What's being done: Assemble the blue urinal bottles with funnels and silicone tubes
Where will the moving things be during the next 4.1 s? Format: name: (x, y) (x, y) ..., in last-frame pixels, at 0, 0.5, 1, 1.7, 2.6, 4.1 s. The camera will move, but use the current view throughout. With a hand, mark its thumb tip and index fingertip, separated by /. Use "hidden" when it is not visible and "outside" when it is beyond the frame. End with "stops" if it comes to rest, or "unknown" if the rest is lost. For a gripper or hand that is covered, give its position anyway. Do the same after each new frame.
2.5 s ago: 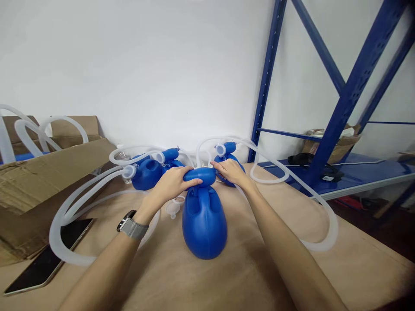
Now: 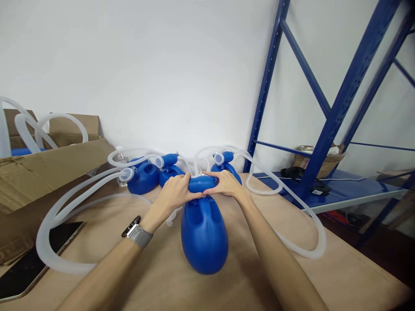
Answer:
blue urinal bottle: (204, 236) (200, 238) (202, 239) (206, 237) (213, 228) (217, 232)
blue funnel with handle: (202, 183) (197, 184) (205, 185) (203, 184) (161, 205) (165, 205)
white sealing ring: hidden hidden hidden hidden (199, 177) (192, 183)
left hand: (205, 193)/(189, 185) (204, 196)/(202, 180) (212, 197)/(197, 183) (212, 190)/(196, 183) (176, 197)/(170, 195) (185, 181)/(189, 179)
right hand: (202, 193)/(203, 173) (210, 191)/(206, 177) (214, 191)/(215, 183) (206, 197)/(203, 183) (201, 196)/(206, 188) (198, 211)/(192, 180)

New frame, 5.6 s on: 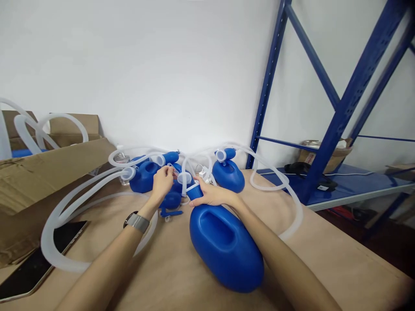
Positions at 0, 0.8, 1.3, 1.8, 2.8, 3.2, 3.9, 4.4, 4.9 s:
blue urinal bottle: (224, 244) (223, 225) (224, 223) (224, 222) (224, 221) (224, 219) (231, 215) (234, 211) (234, 211)
blue funnel with handle: (171, 201) (171, 201) (171, 201) (171, 201) (171, 201) (171, 201) (171, 201) (161, 202) (162, 222)
white sealing ring: (192, 187) (192, 186) (193, 189) (191, 191) (192, 193) (183, 180) (181, 197) (143, 194) (151, 206)
left hand: (172, 167)/(176, 172) (200, 191)/(191, 189) (201, 197)/(185, 196) (199, 195)/(186, 200) (189, 201)/(185, 200) (187, 187)/(176, 188) (182, 206)/(172, 209) (147, 198)/(144, 204) (150, 212)/(154, 200)
right hand: (188, 205)/(191, 176) (189, 210)/(190, 198) (190, 213)/(189, 197) (190, 213)/(192, 199) (190, 213)/(192, 199) (195, 213)/(196, 200) (200, 208)/(196, 187) (169, 209)/(163, 187) (169, 230)/(168, 205)

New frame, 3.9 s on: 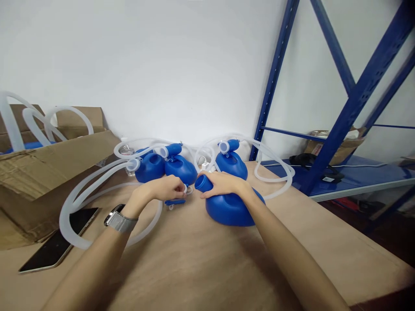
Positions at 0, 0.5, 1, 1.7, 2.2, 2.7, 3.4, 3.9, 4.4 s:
blue funnel with handle: (174, 200) (165, 192) (168, 208) (179, 220) (174, 220) (182, 215) (155, 209) (162, 215) (165, 218)
white sealing ring: (184, 187) (148, 184) (155, 195) (163, 211) (157, 222) (167, 209) hidden hidden hidden
white sealing ring: (186, 190) (186, 190) (186, 190) (186, 190) (186, 190) (186, 190) (185, 191) (185, 204) (189, 177)
left hand: (185, 195)/(175, 199) (152, 187)/(149, 193) (155, 200)/(158, 190) (164, 213)/(169, 205) (159, 208)/(170, 204) (171, 209)/(177, 197) (145, 197)/(148, 203) (162, 207)/(168, 193) (197, 182)/(198, 168)
right hand: (202, 197)/(198, 178) (173, 199)/(167, 178) (173, 217)/(172, 194) (185, 202)/(183, 209) (174, 231)/(175, 207) (183, 218)/(179, 204) (183, 205)/(183, 193) (190, 213)/(182, 211) (212, 181)/(215, 173)

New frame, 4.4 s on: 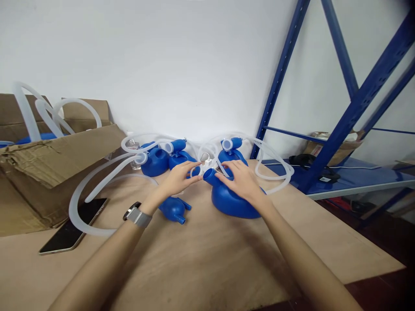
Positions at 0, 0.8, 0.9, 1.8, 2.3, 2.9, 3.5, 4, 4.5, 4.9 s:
blue urinal bottle: (234, 198) (234, 200) (234, 199) (228, 204) (227, 202) (217, 190) (226, 191) stops
blue funnel with handle: (174, 209) (174, 209) (174, 209) (174, 209) (174, 209) (174, 209) (176, 195) (203, 186) (207, 193) (204, 191)
white sealing ring: (196, 172) (209, 180) (211, 181) (202, 187) (190, 171) stops
translucent cap with strap: (177, 191) (177, 191) (177, 191) (177, 191) (177, 191) (172, 189) (170, 166) hidden hidden hidden
left hand: (203, 177)/(203, 164) (214, 189)/(217, 172) (214, 190)/(217, 172) (207, 158)/(217, 178) (190, 172)/(190, 173) (178, 194)/(176, 189) (174, 166)/(169, 170) (198, 171)/(196, 159) (210, 178)/(213, 159) (210, 172)/(212, 160)
right hand: (217, 177)/(219, 170) (216, 188)/(220, 178) (216, 189)/(220, 179) (208, 195)/(215, 183) (208, 193)/(217, 183) (197, 177)/(199, 176) (182, 205)/(183, 184) (211, 179)/(198, 182) (206, 187)/(199, 198) (210, 181)/(191, 192)

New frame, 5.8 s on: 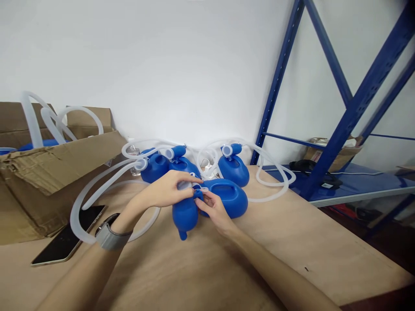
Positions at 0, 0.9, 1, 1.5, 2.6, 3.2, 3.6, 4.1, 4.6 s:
blue funnel with handle: (185, 213) (189, 221) (188, 224) (190, 225) (193, 223) (192, 222) (192, 223) (198, 219) (195, 222)
translucent cap with strap: (185, 186) (192, 196) (192, 197) (193, 203) (196, 202) (195, 201) (194, 200) (197, 202) (194, 200)
left hand: (193, 188)/(204, 184) (195, 199)/(199, 199) (195, 201)/(199, 200) (196, 205)/(196, 212) (201, 206)/(201, 211) (199, 204)/(200, 210) (199, 205)/(198, 209) (204, 203)/(206, 209) (199, 202)/(203, 206)
right hand: (196, 198)/(193, 192) (201, 195)/(196, 198) (201, 196)/(195, 197) (203, 195)/(199, 192) (207, 195)/(205, 195) (207, 196)/(205, 194) (206, 197)/(205, 195) (208, 192)/(208, 189) (207, 192)/(204, 190)

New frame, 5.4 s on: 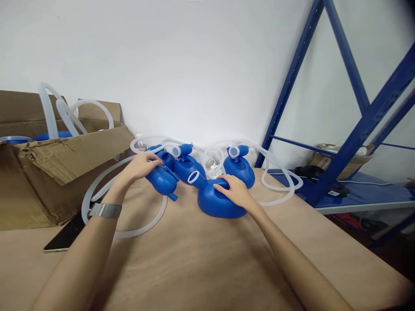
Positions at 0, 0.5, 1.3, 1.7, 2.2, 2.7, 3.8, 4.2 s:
blue urinal bottle: (219, 198) (211, 200) stops
blue funnel with handle: (162, 180) (152, 187) (162, 187) (168, 187) (176, 174) (183, 162) (166, 151) (165, 151)
translucent silicone tube: (292, 185) (289, 187) (260, 182) (238, 194) (230, 183) (233, 199) (226, 173) (223, 173)
left hand: (162, 161)/(162, 167) (157, 167)/(156, 173) (171, 165)/(171, 168) (174, 164)/(175, 142) (173, 154)/(169, 152) (177, 146)/(176, 151) (149, 139)/(147, 140) (148, 138)/(145, 139)
right hand: (213, 185)/(214, 179) (231, 191)/(227, 186) (251, 185)/(247, 186) (231, 202)/(224, 197) (227, 187)/(220, 165) (199, 171)/(195, 159) (220, 172)/(215, 172) (218, 174)/(213, 173)

